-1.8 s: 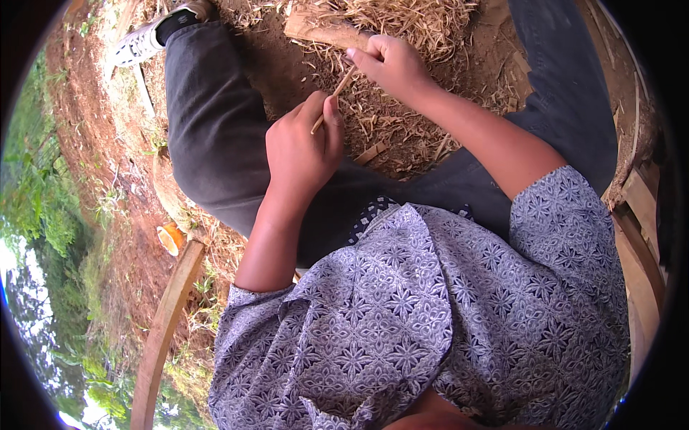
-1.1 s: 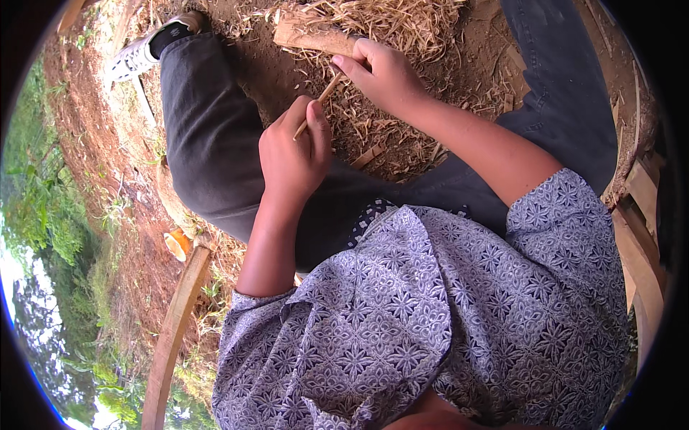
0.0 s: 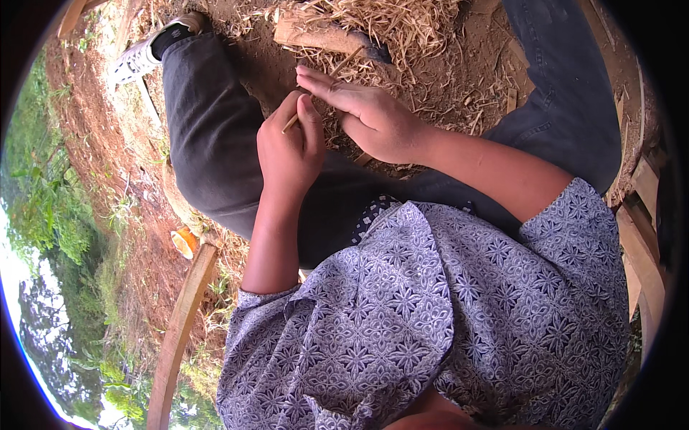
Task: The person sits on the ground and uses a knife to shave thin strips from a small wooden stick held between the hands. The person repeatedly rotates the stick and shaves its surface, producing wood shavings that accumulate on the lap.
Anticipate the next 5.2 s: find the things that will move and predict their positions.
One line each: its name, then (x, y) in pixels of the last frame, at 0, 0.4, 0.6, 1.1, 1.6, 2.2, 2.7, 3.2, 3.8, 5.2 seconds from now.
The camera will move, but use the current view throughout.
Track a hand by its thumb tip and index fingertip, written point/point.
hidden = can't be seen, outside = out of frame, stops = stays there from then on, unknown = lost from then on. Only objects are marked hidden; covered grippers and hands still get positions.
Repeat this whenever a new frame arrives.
thin wooden stick: (311, 99) (320, 87) (316, 89) (315, 86) (315, 86) (313, 88) (313, 85) (315, 84) (316, 82) (326, 86)
small knife blade: (326, 84) (356, 52) (330, 77) (337, 64) (338, 65) (332, 76) (330, 74) (356, 49) (343, 59) (357, 55)
left hand: (309, 98)/(311, 118) (306, 97)/(310, 118) (302, 96)/(310, 121) (298, 92)/(310, 120) (298, 90)/(309, 118) (298, 91)/(311, 118) (297, 87)/(309, 114) (309, 85)/(318, 90) (310, 82)/(318, 89) (319, 85)/(324, 95)
right hand: (352, 94)/(313, 62) (363, 84)/(329, 52) (355, 93)/(317, 58) (358, 94)/(328, 57) (363, 91)/(329, 49) (358, 90)/(315, 54) (355, 93)/(313, 62) (367, 73)/(340, 40) (367, 86)/(337, 47) (376, 88)/(339, 49)

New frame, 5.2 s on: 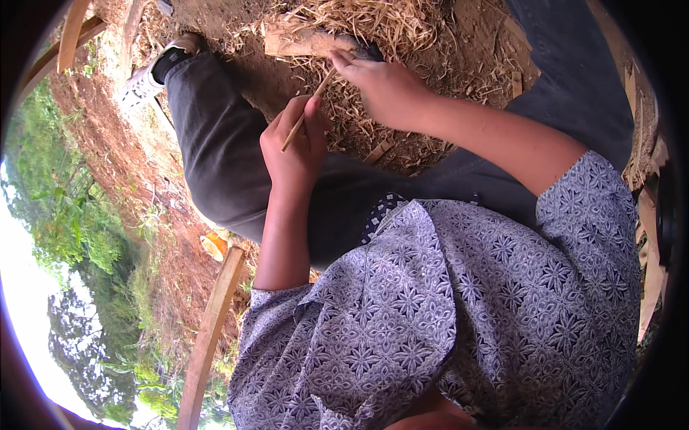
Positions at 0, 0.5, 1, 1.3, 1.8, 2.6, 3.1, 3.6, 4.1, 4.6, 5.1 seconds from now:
small knife blade: (347, 58) (350, 60) (357, 63) (344, 72) (329, 73) (347, 59) (351, 55) (353, 53) (348, 55) (352, 52) (345, 71)
left hand: (308, 97)/(317, 105) (310, 98)/(316, 105) (302, 99)/(324, 122) (302, 100)/(324, 120) (304, 99)/(325, 122) (304, 98)/(326, 120) (297, 98)/(324, 117) (293, 96)/(319, 118) (297, 94)/(315, 120) (299, 93)/(317, 117) (312, 93)/(323, 117)
right hand: (370, 88)/(327, 55) (352, 65)/(329, 46) (353, 64)/(341, 53) (344, 75)/(334, 66) (352, 86)/(321, 67) (360, 85)/(322, 58) (366, 89)/(332, 61) (372, 85)/(331, 58) (366, 87)/(326, 62) (370, 84)/(329, 57) (345, 83)/(332, 67)

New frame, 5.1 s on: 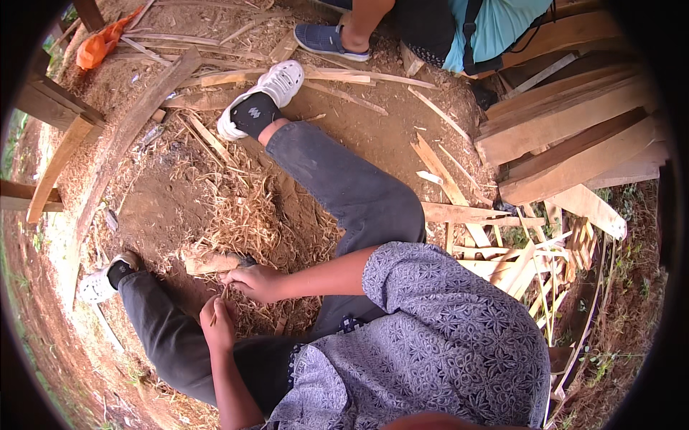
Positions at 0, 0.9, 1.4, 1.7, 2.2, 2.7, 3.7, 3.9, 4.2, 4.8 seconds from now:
thin wooden stick: (220, 300) (230, 290) (225, 298) (221, 296) (221, 292) (220, 292) (219, 286) (217, 288) (217, 285) (214, 289)
small knife blade: (233, 282) (232, 266) (228, 289) (237, 281) (239, 275) (238, 272) (234, 271) (230, 278) (232, 276) (227, 282)
left hand: (216, 299)/(228, 314) (230, 290)/(232, 299) (222, 292)/(233, 299) (219, 291)/(229, 300) (218, 289)/(227, 297) (214, 287)/(226, 296) (216, 284)/(225, 291) (214, 283)/(223, 291) stops
right hand: (235, 289)/(224, 281) (231, 274)/(215, 266) (239, 292)/(215, 282) (246, 291)/(227, 272) (239, 279)/(231, 272) (233, 278)/(231, 271) (235, 275)/(227, 266) (231, 281)/(221, 274) (231, 279)/(221, 273) (231, 283)/(214, 274)

